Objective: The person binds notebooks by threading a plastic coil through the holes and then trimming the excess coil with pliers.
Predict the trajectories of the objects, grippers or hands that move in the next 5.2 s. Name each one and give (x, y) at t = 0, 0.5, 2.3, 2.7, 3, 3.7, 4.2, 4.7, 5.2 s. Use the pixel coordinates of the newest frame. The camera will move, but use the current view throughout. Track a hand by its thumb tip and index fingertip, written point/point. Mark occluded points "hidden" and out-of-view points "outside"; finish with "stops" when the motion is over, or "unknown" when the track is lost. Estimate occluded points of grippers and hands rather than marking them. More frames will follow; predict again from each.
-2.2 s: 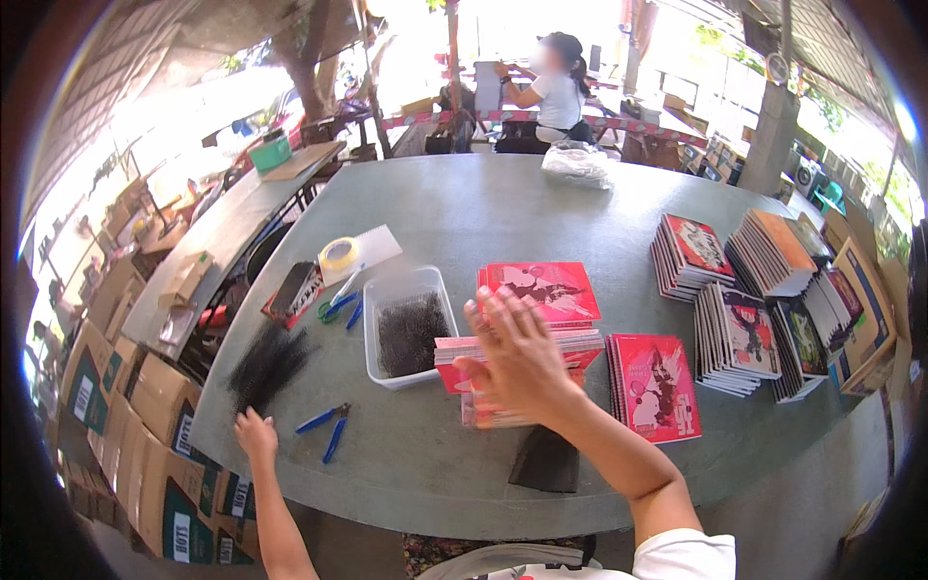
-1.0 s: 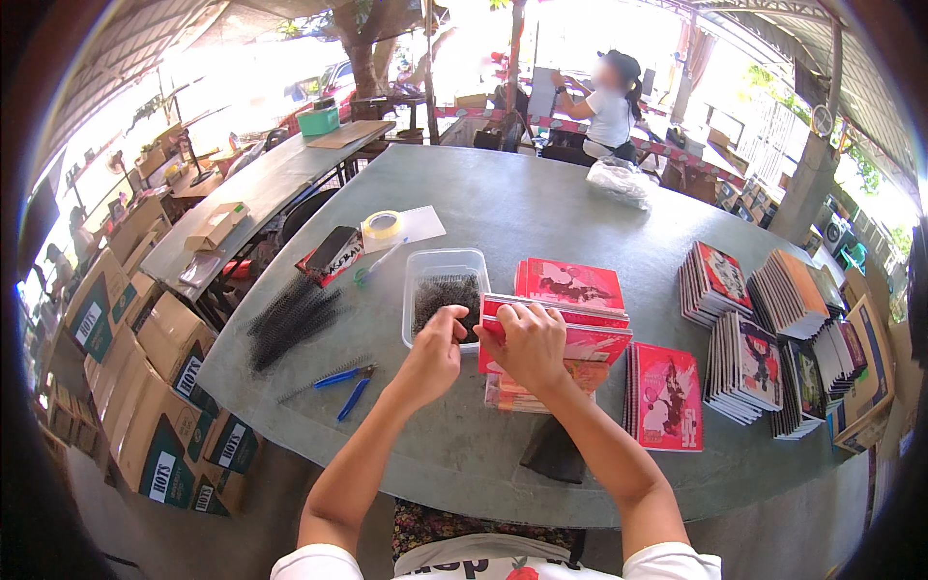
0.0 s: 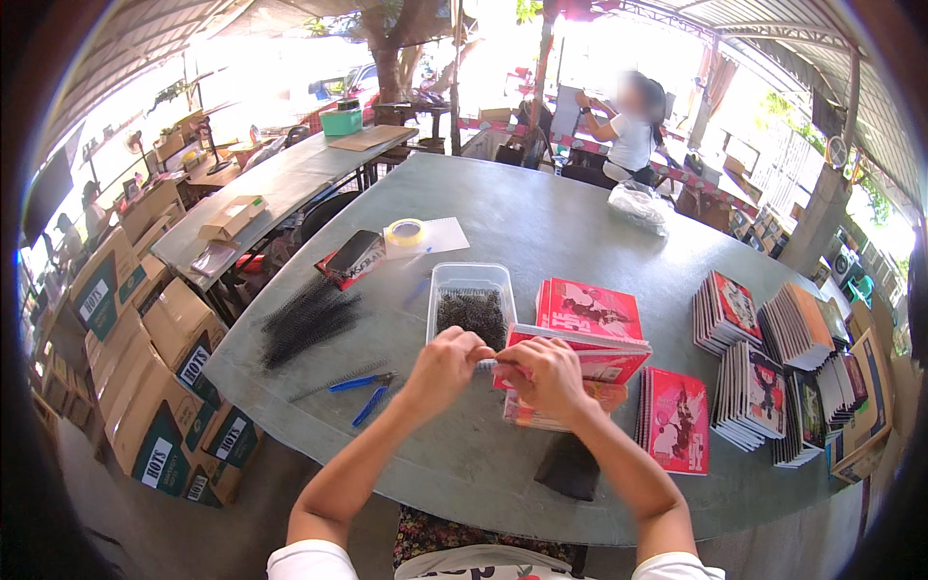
black rubber pad: (568, 467) (568, 467) (503, 368) (479, 342) (511, 356) (522, 342) (553, 361) (574, 393) (589, 405)
pink notebook: (597, 367) (528, 365) (539, 359) (538, 368) (548, 364) (552, 365) (575, 373) (580, 372) (522, 358)
black plastic spiral coil: (481, 360) (478, 358) (473, 339) (484, 341) (466, 331) (536, 343) (572, 357) (578, 356) (537, 343)
left hand: (484, 351)/(483, 341) (488, 358)/(487, 340) (485, 357)/(494, 335) (482, 350)/(490, 327) (492, 352)/(506, 333) (498, 329)/(499, 307) (532, 345)/(537, 327) (553, 366)/(565, 352) (583, 379)/(592, 368)
right hand: (500, 372)/(502, 362) (526, 360)/(525, 350) (559, 363)/(555, 354) (561, 367)/(555, 353) (561, 364)/(552, 350) (565, 369)/(556, 352) (599, 371)/(597, 362) (597, 368)/(594, 361) (617, 361)/(598, 363)

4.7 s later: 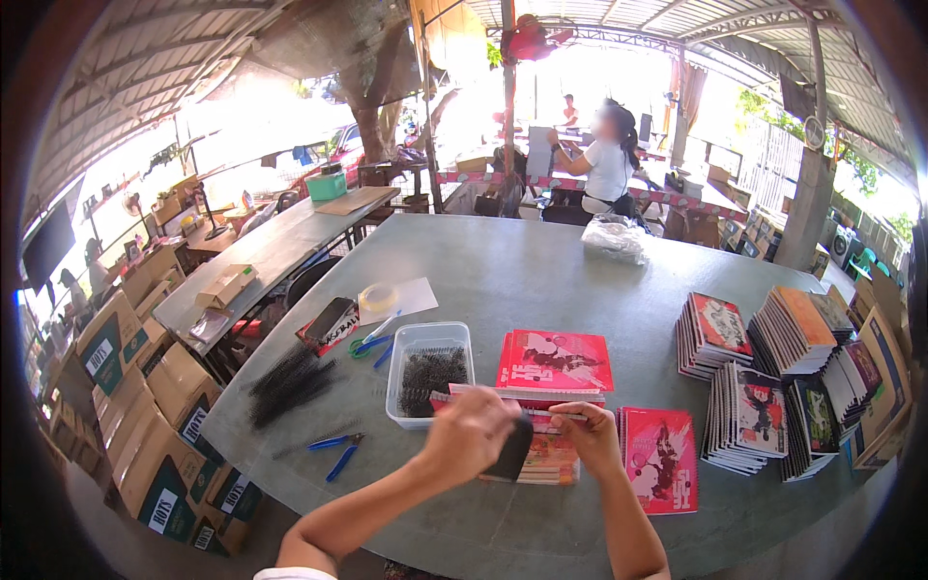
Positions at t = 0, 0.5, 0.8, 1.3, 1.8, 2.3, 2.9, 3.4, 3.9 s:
blue-handled cutting pliers: (341, 449) (341, 449) (341, 449) (341, 449) (341, 449) (341, 449) (352, 444) (423, 420) (420, 404)
black rubber pad: (510, 448) (532, 458) (552, 411) (539, 544) stops
pink notebook: (534, 423) (473, 413) (449, 418) (470, 423) (480, 425) (508, 429) (504, 425) (506, 430) (505, 421)
black plastic spiral coil: (522, 409) (481, 399) (446, 402) (481, 411) (491, 412) (507, 415) (529, 403) (520, 406) (525, 396)
left hand: (498, 421)/(507, 406) (533, 431)/(539, 419) (547, 399)/(549, 387) (535, 442)/(552, 423) (573, 428)/(573, 417) (438, 436)/(434, 427) (359, 459)/(339, 437) (428, 436)/(438, 428) (435, 412)/(426, 421)
right hand: (552, 418)/(549, 410) (570, 409)/(552, 412) (579, 404)/(552, 415) (555, 430)/(549, 416) (560, 435)/(553, 433) (573, 421)/(562, 409) (467, 405)/(466, 396) (443, 399)/(451, 391) (451, 393)/(457, 387)

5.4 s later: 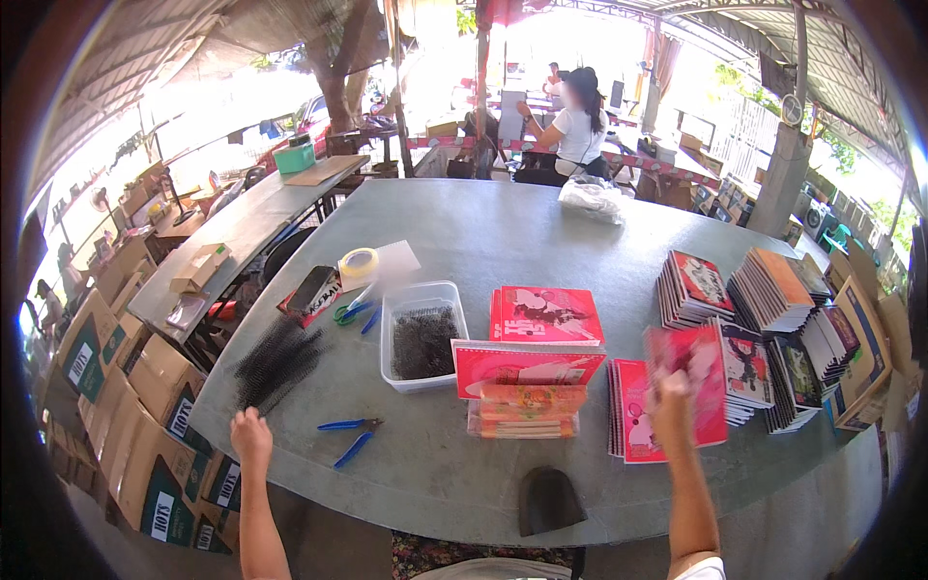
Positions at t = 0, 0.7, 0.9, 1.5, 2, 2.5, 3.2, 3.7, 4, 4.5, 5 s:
pink notebook: (684, 362) (649, 407) stops
pink notebook: (526, 368) (518, 370) (518, 371) (487, 375) (494, 350) (488, 363) (479, 378) (475, 362) (513, 365) (545, 366) (546, 375)
black plastic spiral coil: (650, 362) (635, 380) (631, 386) (614, 404) stops
black plastic spiral coil: hidden hidden hidden (267, 378) (258, 499) (351, 495) hidden hidden hidden (424, 383) (434, 379)
left hand: (264, 421)/(253, 410) (251, 424)/(245, 417) (255, 422)/(247, 415) (253, 393)/(249, 392) (207, 459)/(223, 457) (338, 464)/(348, 468) (476, 418)/(474, 411) (554, 497)/(554, 484) (545, 468)/(549, 450) (446, 371)/(441, 364) (447, 367)/(443, 354)
right hand: (647, 395)/(656, 376) (594, 342)/(585, 340) (593, 348)/(582, 350) (494, 367)/(497, 334) (453, 376)/(454, 350) (446, 372)/(454, 351) (458, 363)/(472, 350) (458, 349)/(459, 337) (503, 332)/(498, 321) (459, 369)/(473, 356) (473, 371)/(466, 358)

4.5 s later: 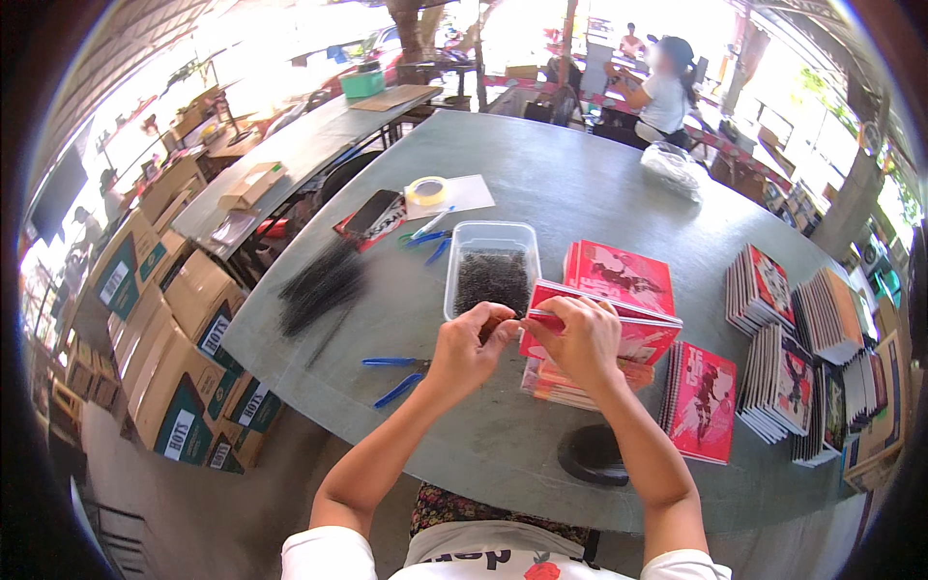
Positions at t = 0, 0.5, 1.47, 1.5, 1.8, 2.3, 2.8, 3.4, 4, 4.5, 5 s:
black rubber pad: (593, 455) (593, 455) (593, 455) (593, 455) (605, 461) (517, 375) (517, 342) (537, 350) (568, 322) (579, 325) (615, 342)
pink notebook: (616, 338) (617, 348) (619, 343) (618, 343) (619, 342) (552, 332) (562, 341) (574, 329) (599, 348) (604, 346) (625, 347)
black plastic spiral coil: (486, 333) (497, 331) (504, 323) (506, 324) (468, 363) (484, 319) (496, 314) (491, 301) (564, 322) (591, 326) (561, 301)
left hand: (512, 324)/(507, 315) (513, 320)/(512, 305) (500, 326)/(501, 313) (502, 320)/(503, 307) (605, 462)/(608, 437) (500, 354)/(497, 334) (492, 350)/(504, 315) (512, 334)/(526, 304) (535, 325)/(550, 293) (553, 332)/(570, 297) (590, 332)/(621, 307)
right hand: (525, 324)/(542, 312) (540, 329)/(535, 313) (534, 317)/(535, 309) (536, 319)/(537, 311) (529, 326)/(526, 311) (569, 328)/(568, 320) (568, 336)/(566, 323) (593, 345)/(581, 319) (628, 353)/(635, 347) (627, 336)/(620, 333) (639, 332)/(629, 338)

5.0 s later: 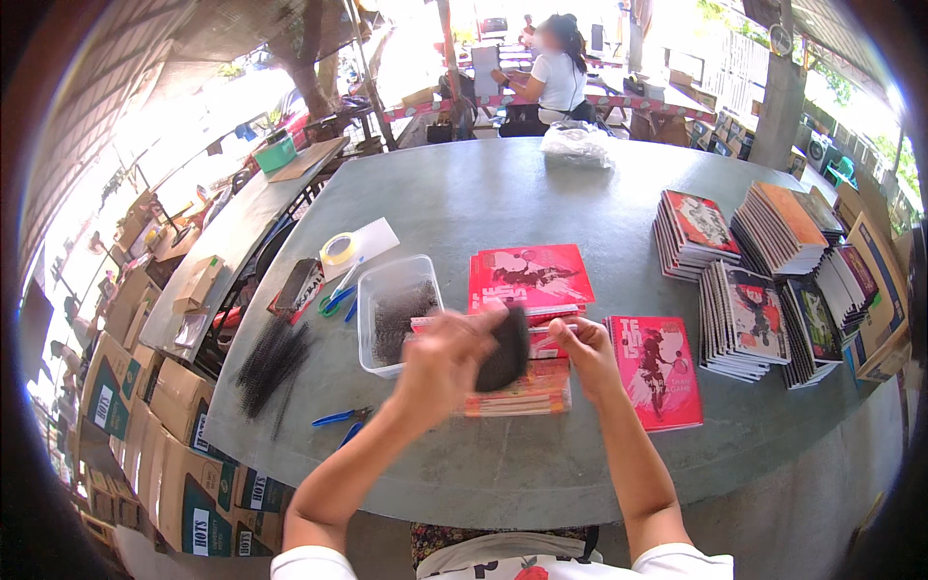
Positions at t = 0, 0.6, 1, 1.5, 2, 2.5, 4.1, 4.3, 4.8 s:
blue-handled cutting pliers: (345, 420) (345, 420) (345, 420) (345, 420) (350, 419) (411, 381) (375, 415) (368, 421) (299, 439)
black rubber pad: (502, 348) (547, 378) (513, 446) stops
pink notebook: (539, 344) (467, 345) (459, 358) (464, 349) (485, 355) (497, 351) (673, 288) (653, 376) (647, 374)
black plastic spiral coil: (442, 323) (483, 326) (469, 348) (474, 333) (487, 341) (502, 337) hidden (614, 378) (605, 378)
left hand: (485, 343)/(503, 311) (527, 373)/(540, 343) (553, 349)/(560, 328) (567, 346)/(567, 325) (359, 430)/(335, 408) (409, 393)/(419, 365) (391, 415)/(383, 400) (387, 426)/(386, 411) outside
right hand: (549, 325)/(543, 333) (571, 317)/(541, 324) (546, 356)/(536, 339) (542, 362)/(538, 349) (564, 339)/(556, 324) (424, 346)/(432, 337) (711, 317)/(703, 300) (698, 402)/(685, 388) (717, 380)/(715, 364)

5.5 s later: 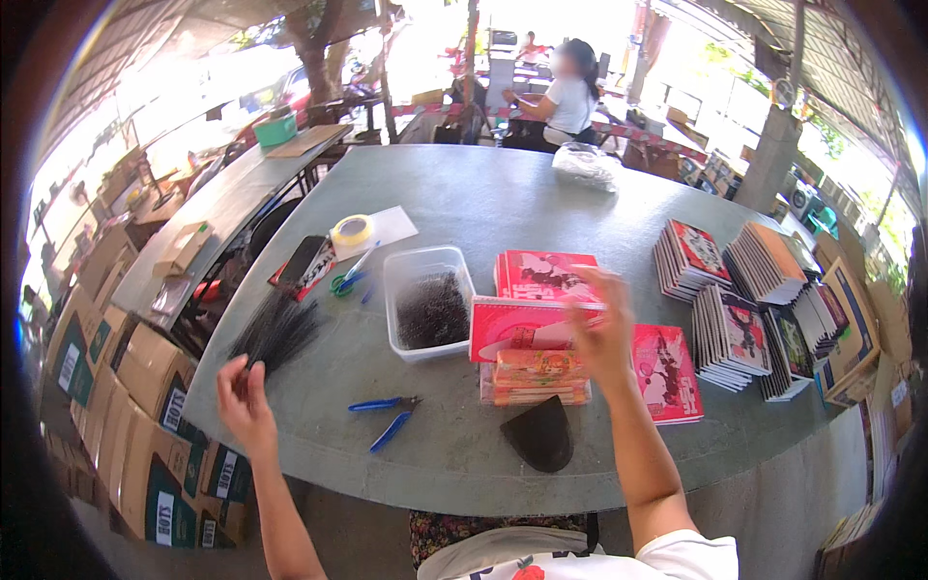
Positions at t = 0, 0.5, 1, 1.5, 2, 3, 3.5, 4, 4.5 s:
black rubber pad: (539, 434) (539, 434) (539, 434) (539, 434) (539, 434) (474, 398) (490, 360) (500, 362) (517, 353)
pink notebook: (529, 326) (565, 342) (575, 343) (565, 334) (572, 334) (521, 334) (521, 327) (532, 329) (564, 329)
black plastic spiral coil: (261, 348) (449, 350) (465, 339) (446, 343) (453, 340) (418, 338) (441, 328) (450, 331) (522, 311)
left hand: (248, 370)/(242, 363) (463, 371)/(470, 329) (475, 335)/(467, 332) (444, 347)/(442, 334) (447, 329)/(441, 329) (455, 375)/(473, 350) (474, 361)/(488, 339) (466, 339)/(477, 310) (498, 336)/(508, 309)
right hand: (568, 295)/(581, 267) (489, 341)/(497, 332) (488, 330)/(491, 325) (476, 329)/(480, 322) (478, 318)/(484, 308) (526, 326)/(521, 314) (531, 328)/(522, 320) (533, 337)/(522, 328) (578, 329)/(569, 329)

